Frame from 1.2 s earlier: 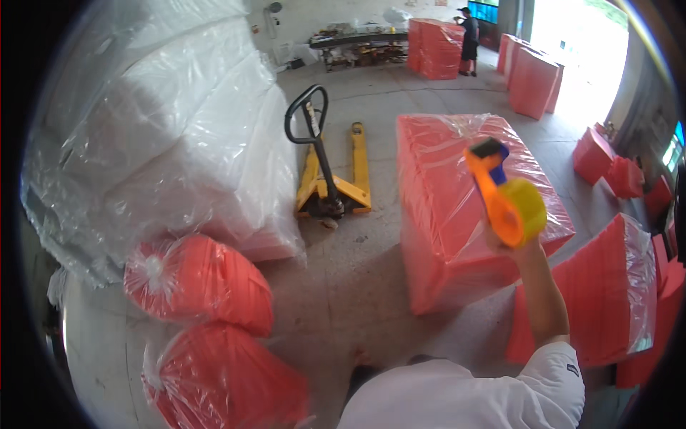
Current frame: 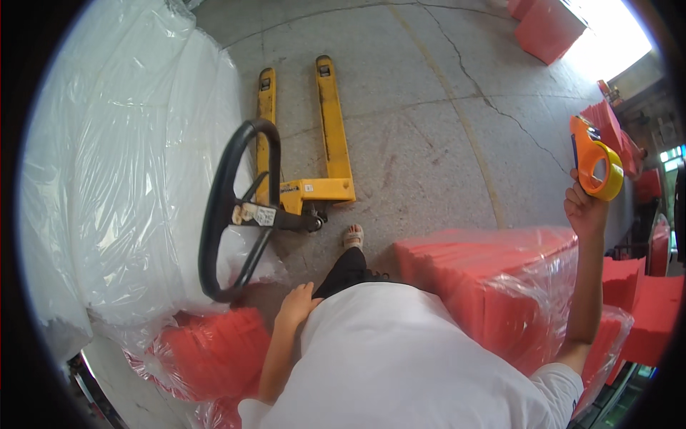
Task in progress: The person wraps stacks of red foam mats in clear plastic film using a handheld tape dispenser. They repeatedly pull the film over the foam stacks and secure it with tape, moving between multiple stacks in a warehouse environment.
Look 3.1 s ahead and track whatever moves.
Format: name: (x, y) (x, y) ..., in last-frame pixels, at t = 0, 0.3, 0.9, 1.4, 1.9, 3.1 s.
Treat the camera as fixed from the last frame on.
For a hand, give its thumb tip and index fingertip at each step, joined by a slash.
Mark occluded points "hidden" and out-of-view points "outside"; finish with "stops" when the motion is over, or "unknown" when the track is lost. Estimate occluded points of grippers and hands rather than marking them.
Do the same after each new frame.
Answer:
orange and blue tape dispenser with yellow tape roll: (594, 161) (545, 77) (449, 14) outside outside outside
left hand: (320, 301)/(310, 285) (332, 230)/(323, 223) (364, 88)/(351, 89) outside outside outside
right hand: (595, 176)/(578, 175) (551, 86)/(531, 91) (446, 18)/(437, 15) outside outside outside

